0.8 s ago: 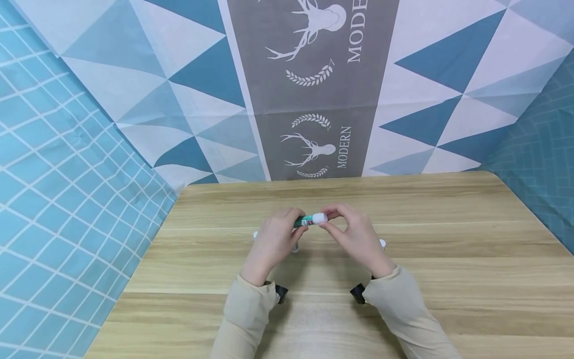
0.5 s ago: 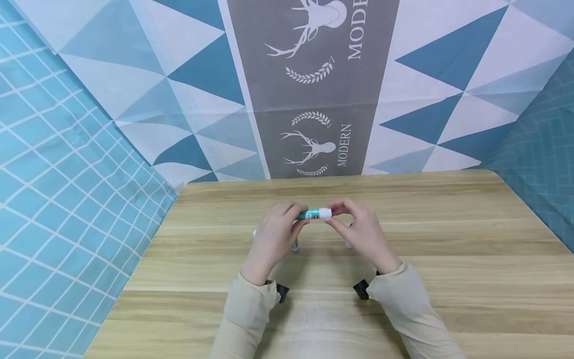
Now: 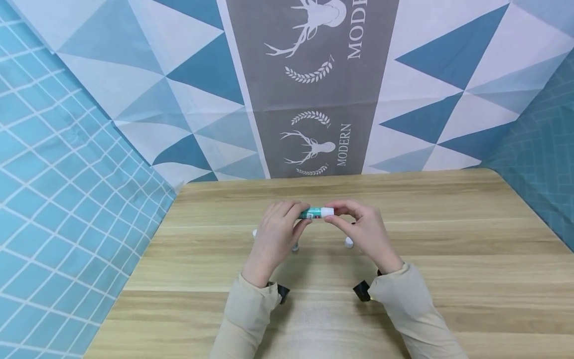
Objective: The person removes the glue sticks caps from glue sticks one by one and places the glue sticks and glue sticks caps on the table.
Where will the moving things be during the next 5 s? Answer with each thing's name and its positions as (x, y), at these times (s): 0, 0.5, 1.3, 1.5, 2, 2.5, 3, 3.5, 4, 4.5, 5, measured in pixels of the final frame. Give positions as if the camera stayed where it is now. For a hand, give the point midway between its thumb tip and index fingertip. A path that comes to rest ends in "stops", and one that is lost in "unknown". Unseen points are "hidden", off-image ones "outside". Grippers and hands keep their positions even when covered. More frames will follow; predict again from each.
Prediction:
green glue stick: (311, 213) (312, 214) (307, 214) (299, 213) (286, 211) (275, 220) (267, 224) (262, 234) (265, 249) stops
white glue stick cap: (327, 212) (327, 213) (333, 211) (338, 208) (349, 205) (358, 206) (369, 222) (376, 237) (375, 251) hidden hidden
left hand: (305, 215) (308, 215) (302, 216) (293, 215) (282, 213) (272, 222) (263, 226) (259, 236) (258, 243) stops
right hand: (321, 214) (322, 215) (326, 214) (332, 211) (343, 206) (351, 207) (362, 226) (373, 238) (373, 254) (373, 256) (372, 260)

